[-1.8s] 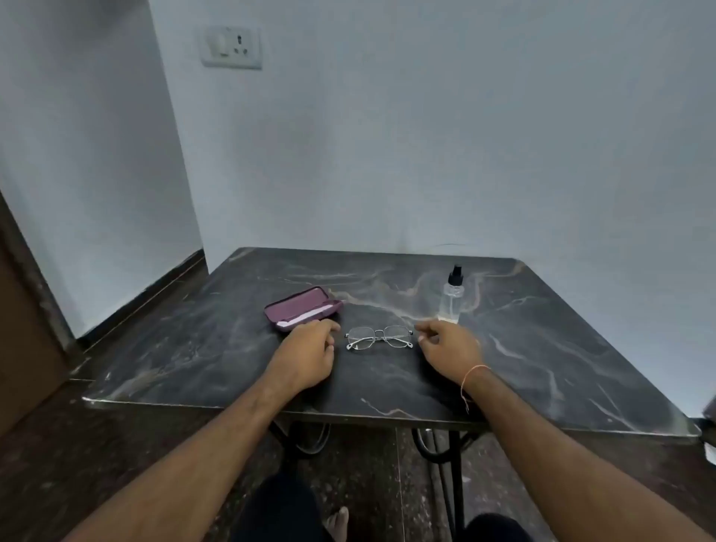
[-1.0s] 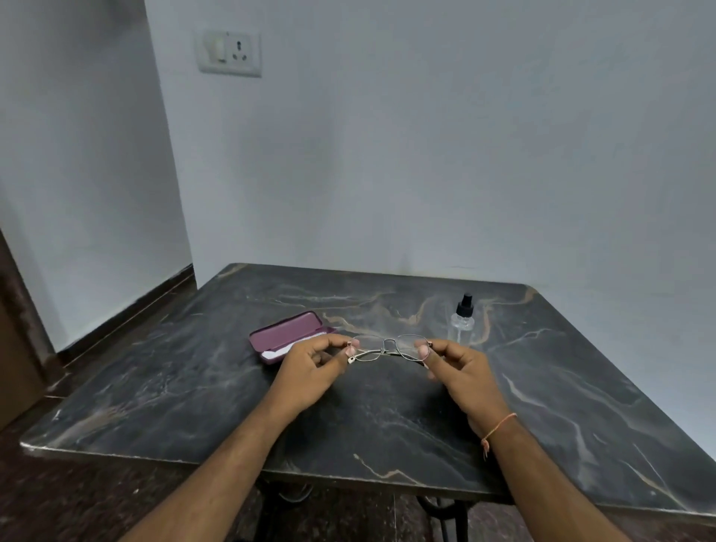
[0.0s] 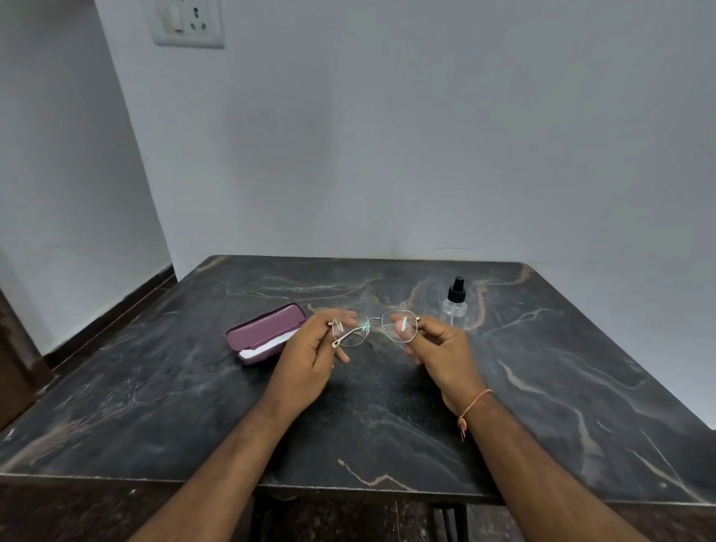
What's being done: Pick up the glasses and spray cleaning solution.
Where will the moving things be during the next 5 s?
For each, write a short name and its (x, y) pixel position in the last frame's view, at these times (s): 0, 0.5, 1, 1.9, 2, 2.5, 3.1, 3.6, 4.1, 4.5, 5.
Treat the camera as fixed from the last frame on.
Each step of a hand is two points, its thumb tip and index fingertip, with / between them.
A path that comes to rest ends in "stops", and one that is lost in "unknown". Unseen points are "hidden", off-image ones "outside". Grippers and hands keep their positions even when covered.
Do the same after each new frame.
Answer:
metal-framed eyeglasses: (376, 326) (373, 332) (370, 327) (368, 328) (364, 326) (365, 327) (378, 325) (366, 312) (374, 313) stops
clear spray bottle with black nozzle: (454, 307) (454, 307) (454, 307) (454, 307) (454, 307) (456, 310) (463, 326) (446, 342) (433, 350) (427, 351) (426, 356)
left hand: (335, 330)/(355, 320) (323, 337)/(348, 324) (334, 324)/(347, 316) (325, 331)/(329, 345) (320, 328)/(326, 343) (325, 323)/(330, 341) (349, 334)/(350, 343) (331, 320)/(339, 331) (335, 320)/(345, 330) stops
right hand: (399, 322)/(394, 315) (404, 324)/(401, 309) (409, 321)/(407, 309) (410, 320)/(405, 309) (411, 319)/(406, 307) (444, 296)/(464, 285) (487, 284)/(451, 301) (451, 286)/(428, 325) (426, 299)/(417, 342) (416, 299)/(408, 346) (414, 304)/(405, 348)

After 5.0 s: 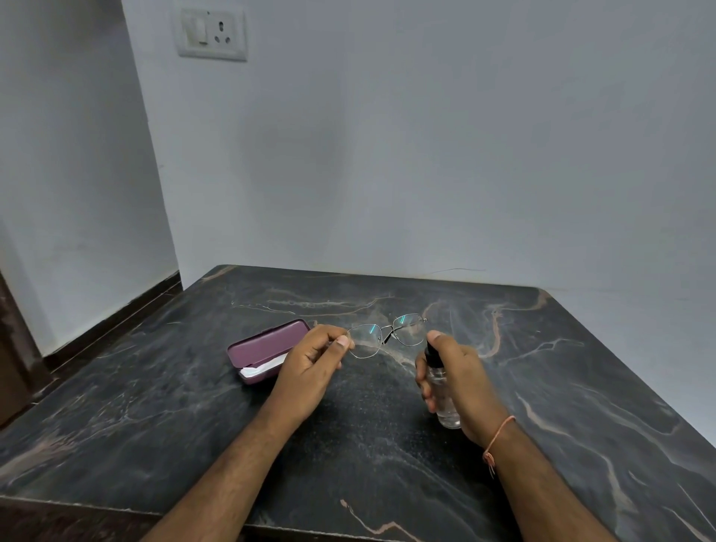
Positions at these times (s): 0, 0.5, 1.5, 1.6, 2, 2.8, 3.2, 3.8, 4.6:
metal-framed eyeglasses: (387, 333) (386, 332) (385, 331) (384, 331) (385, 331) (385, 328) (357, 295) (361, 297) (430, 388)
clear spray bottle with black nozzle: (440, 386) (442, 386) (419, 398) (418, 397) (420, 396) (432, 384) (438, 376) (416, 380) (472, 345)
left hand: (341, 338)/(353, 348) (341, 337)/(352, 347) (346, 334)/(356, 342) (346, 334)/(356, 342) (346, 334)/(355, 340) (345, 334)/(354, 340) (319, 321)/(331, 320) (340, 321)/(354, 323) (327, 324)/(351, 318)
right hand: (430, 331)/(418, 377) (434, 328)/(422, 376) (408, 337)/(396, 392) (407, 335)/(396, 393) (414, 334)/(399, 387) (423, 321)/(413, 367) (413, 343)/(411, 346) (388, 340)/(385, 349) (446, 316)/(445, 317)

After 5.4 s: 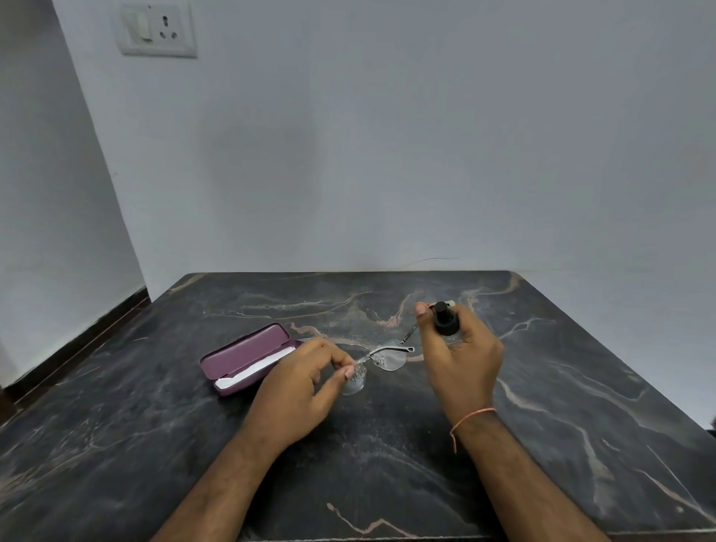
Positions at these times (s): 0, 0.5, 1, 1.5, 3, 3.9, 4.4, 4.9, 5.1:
metal-framed eyeglasses: (371, 364) (371, 354) (368, 347) (348, 330) (355, 330) (360, 336) (358, 335) (339, 327) (347, 337)
clear spray bottle with black nozzle: (449, 335) (462, 329) (448, 339) (425, 359) (417, 380) (402, 390) (404, 385) (425, 340) (436, 333)
left hand: (349, 369)/(351, 370) (328, 348)/(325, 349) (326, 349)/(330, 349) (308, 335)/(311, 329) (313, 336)/(315, 329) (323, 340)/(321, 336) (322, 339)/(321, 336) (302, 334)/(303, 329) (307, 340)/(311, 335)
right hand: (422, 308)/(425, 314) (434, 298)/(439, 308) (426, 302)/(430, 308) (435, 295)/(419, 329) (401, 314)/(396, 362) (379, 326)/(380, 376) (386, 321)/(380, 369) (406, 344)/(416, 323) (416, 333)/(431, 313)

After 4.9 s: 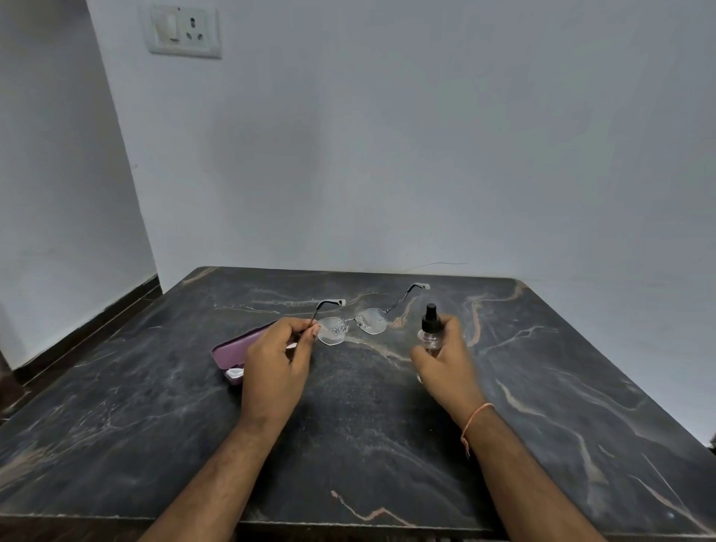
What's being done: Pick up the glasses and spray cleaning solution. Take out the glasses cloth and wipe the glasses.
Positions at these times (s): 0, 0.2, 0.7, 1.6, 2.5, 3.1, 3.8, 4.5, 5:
metal-framed eyeglasses: (351, 323) (358, 332) (360, 344) (363, 378) (362, 374) (318, 425) stops
clear spray bottle with black nozzle: (430, 341) (440, 335) (448, 335) stops
white glasses cloth: (236, 372) (236, 372) (236, 372) (236, 372) (236, 372) (236, 372) (236, 372) (241, 371) (252, 329)
left hand: (312, 330)/(313, 325) (316, 335)/(320, 331) (320, 341)/(324, 335) (314, 378)/(322, 368) (310, 382)/(321, 371) (256, 367)/(227, 341) (259, 369)/(240, 351) (263, 379)/(241, 352) (262, 376)/(240, 353)
right hand: (412, 345)/(422, 325) (421, 334)/(436, 315) (453, 339)/(480, 304) (403, 383)/(401, 368) (417, 385)/(404, 369) (395, 363)/(389, 351) (257, 356)/(284, 354) (272, 359)/(286, 340) (277, 320)/(289, 329)

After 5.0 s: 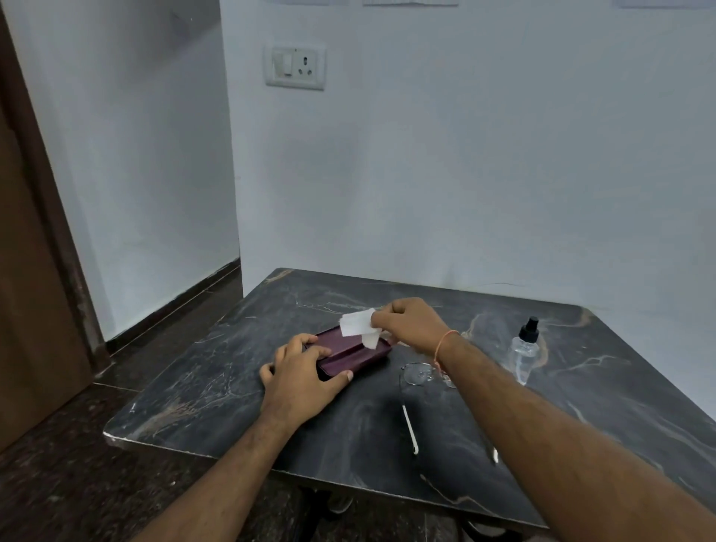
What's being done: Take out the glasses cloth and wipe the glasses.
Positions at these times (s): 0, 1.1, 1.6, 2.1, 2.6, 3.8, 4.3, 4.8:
white glasses cloth: (361, 326) (458, 389) (452, 385) (452, 377) (451, 389) stops
left hand: (353, 369)/(330, 347) (443, 368)/(440, 369) (440, 368)/(443, 370) (428, 368)/(440, 379) (438, 373)/(442, 370) (439, 374)/(439, 364) (441, 376)/(438, 355) (437, 372)/(434, 359)
right hand: (372, 321)/(380, 331) (457, 377)/(453, 368) (455, 380)/(452, 359) (466, 381)/(464, 355) (461, 379)/(459, 364) (452, 382)/(452, 368) stops

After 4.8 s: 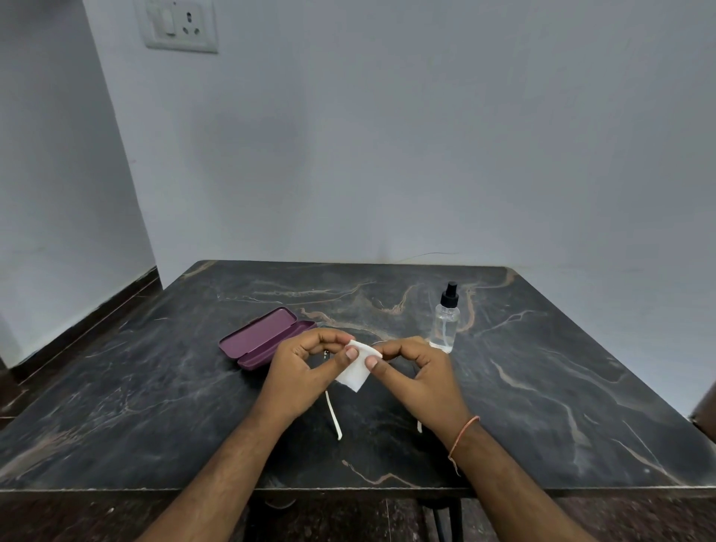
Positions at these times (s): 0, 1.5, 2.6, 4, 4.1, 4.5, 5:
metal-framed eyeglasses: (329, 398) (363, 352) (366, 360) (361, 351) (365, 348) (364, 351) (369, 346)
white glasses cloth: (357, 365) (395, 344) (382, 367) (354, 360) stops
left hand: (352, 351)/(352, 337) (338, 358)/(337, 336) (338, 350)/(337, 340) (340, 352)/(343, 338) stops
right hand: (371, 359)/(370, 350) (393, 341)/(394, 336) (401, 347)/(398, 342) (362, 368)/(355, 363) (357, 368)/(348, 358) stops

